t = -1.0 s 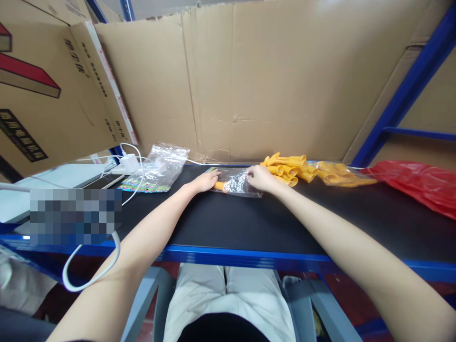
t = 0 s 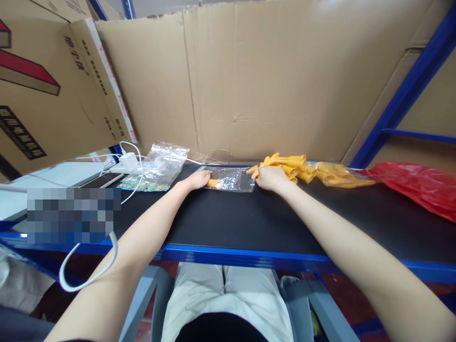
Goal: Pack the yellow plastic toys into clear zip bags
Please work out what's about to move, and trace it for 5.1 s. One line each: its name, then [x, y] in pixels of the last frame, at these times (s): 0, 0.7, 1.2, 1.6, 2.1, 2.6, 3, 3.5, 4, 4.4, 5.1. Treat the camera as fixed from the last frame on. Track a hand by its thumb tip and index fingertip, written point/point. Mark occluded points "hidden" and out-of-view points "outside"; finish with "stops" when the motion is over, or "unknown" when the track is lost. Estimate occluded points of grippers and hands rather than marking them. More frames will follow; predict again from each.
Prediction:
clear zip bag with colorful header: [227, 180] [226, 180] [226, 179] [225, 179] [222, 178] [222, 179] [224, 180] [226, 184] [226, 184] [227, 187] [232, 187]
yellow plastic toy horn: hidden hidden [266, 161] [266, 156] [253, 171] [243, 172] [236, 179] [234, 178] [231, 180] [228, 180] [230, 176]
left hand: [210, 174]/[212, 172] [210, 174]/[213, 173] [210, 175]/[213, 174] [210, 175]/[213, 174] [206, 175]/[209, 174] [206, 176]/[209, 174] [208, 178]/[212, 176] [213, 181]/[216, 176] [214, 179]/[217, 177] [216, 181]/[220, 175] [223, 181]/[227, 176]
right hand: [259, 178]/[259, 176] [256, 182]/[257, 174] [265, 154]/[270, 150] [272, 145]/[274, 145] [257, 161]/[260, 161] [249, 169]/[252, 164] [244, 183]/[245, 180] [242, 180]/[244, 179] [241, 187]/[238, 183] [238, 186]/[239, 186] [238, 182]/[233, 175]

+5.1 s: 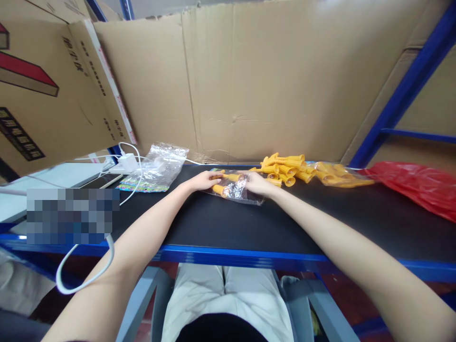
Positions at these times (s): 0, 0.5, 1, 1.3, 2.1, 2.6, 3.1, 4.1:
yellow plastic toy horn: [229, 177] [227, 176] [218, 174] stops
yellow plastic toy horns: hidden hidden [255, 177] [256, 177] [256, 158] [246, 179] [243, 183] [244, 179]
left hand: [222, 182]/[226, 176] [220, 181]/[224, 177] [212, 178]/[215, 174] [212, 177]/[215, 174] [212, 177]/[215, 174] [212, 177]/[215, 174] [212, 177]/[215, 174] [217, 176]/[220, 177]
right hand: [237, 182]/[232, 175] [240, 181]/[234, 176] [261, 184]/[256, 183] [262, 185]/[257, 176] [252, 154]/[252, 156] [250, 178]/[251, 178] [245, 190]/[251, 190] [252, 182]/[252, 183]

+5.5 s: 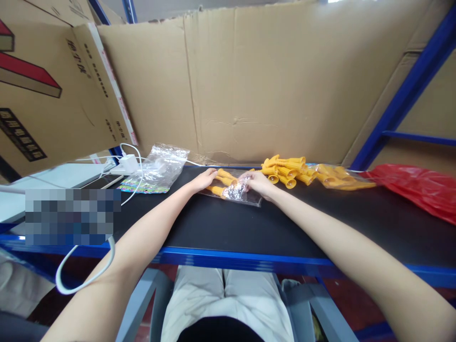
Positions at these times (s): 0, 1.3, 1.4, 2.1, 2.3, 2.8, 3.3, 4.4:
clear zip bag with colorful header: [230, 188] [230, 189] [230, 189] [223, 183] [221, 181] stops
yellow plastic toy horns: [229, 177] [229, 177] [229, 177] [221, 176] [216, 174] stops
yellow plastic toy horn: [266, 171] [266, 171] [266, 171] [266, 171] [260, 172] [260, 172] [256, 177] [239, 178]
left hand: [218, 172]/[219, 172] [221, 175]/[222, 172] [221, 175]/[223, 172] [213, 173]/[212, 168] [209, 171]/[208, 168] stops
right hand: [240, 183]/[238, 182] [232, 192]/[227, 192] [232, 192]/[227, 192] [251, 172]/[247, 172] [267, 169]/[266, 171] [263, 174]/[260, 166] [264, 173]/[259, 174] [246, 160]/[247, 171]

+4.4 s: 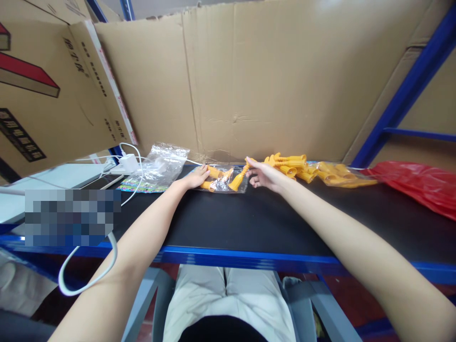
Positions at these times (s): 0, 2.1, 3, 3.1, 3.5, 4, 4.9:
yellow plastic toy horn: [240, 177] [228, 186] [217, 183] hidden hidden hidden hidden
left hand: [209, 171]/[207, 166] [220, 167]/[223, 169] [212, 172]/[208, 166] stops
right hand: [247, 158]/[247, 169] [244, 183]/[244, 181] [268, 175]/[268, 167] [267, 177]/[267, 167] [266, 180]/[267, 172] [266, 181]/[264, 171] [262, 166]/[267, 158]

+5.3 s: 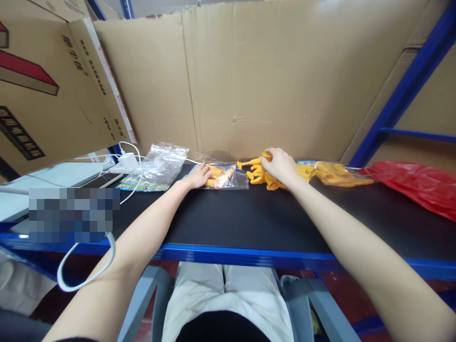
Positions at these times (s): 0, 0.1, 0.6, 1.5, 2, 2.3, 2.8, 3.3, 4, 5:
clear zip bag with colorful header: [222, 177] [222, 177] [221, 177] [221, 177] [217, 176] [213, 173] [217, 176] [221, 181] [226, 183] [230, 184]
yellow plastic toy horns: [266, 161] [267, 160] [266, 164] [261, 169] [257, 170] [254, 175] [256, 170] [243, 181] [239, 180] [239, 186]
left hand: [211, 171]/[208, 166] [211, 171]/[208, 166] [211, 171]/[208, 167] [211, 171]/[208, 167] [207, 170]/[205, 166] [202, 169]/[200, 165] [207, 170]/[205, 166] [213, 168]/[214, 166] [219, 168]/[223, 169] [222, 172]/[221, 165]
right hand: [264, 158]/[265, 153] [265, 157]/[267, 151] [263, 151]/[264, 151] [256, 155]/[256, 159] [260, 151]/[255, 160] [252, 159]/[249, 167] [246, 164]/[246, 166] [249, 186]/[246, 187] [242, 186]/[239, 187] [241, 180]/[247, 181]

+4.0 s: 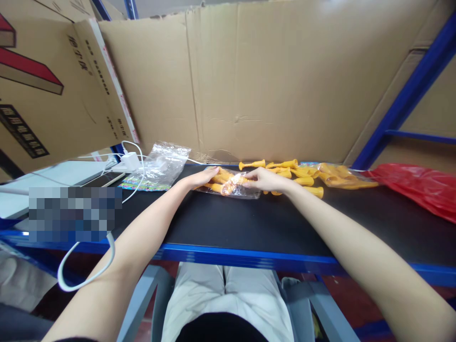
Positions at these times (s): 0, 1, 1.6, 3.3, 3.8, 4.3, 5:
clear zip bag with colorful header: [228, 183] [231, 184] [228, 183] [226, 182] [226, 182] [223, 185] [231, 196]
yellow plastic toy horns: [241, 181] [241, 187] [233, 185] [228, 184] [227, 184] [227, 187] [237, 192]
left hand: [221, 168]/[225, 170] [224, 173]/[222, 165] [224, 167]/[227, 164] [214, 164]/[213, 165] unknown
right hand: [243, 187]/[241, 188] [243, 181]/[249, 182] [240, 182]/[242, 183] [239, 185]/[235, 178] [245, 176]/[243, 176] [245, 178]/[246, 180] [250, 173]/[259, 180]

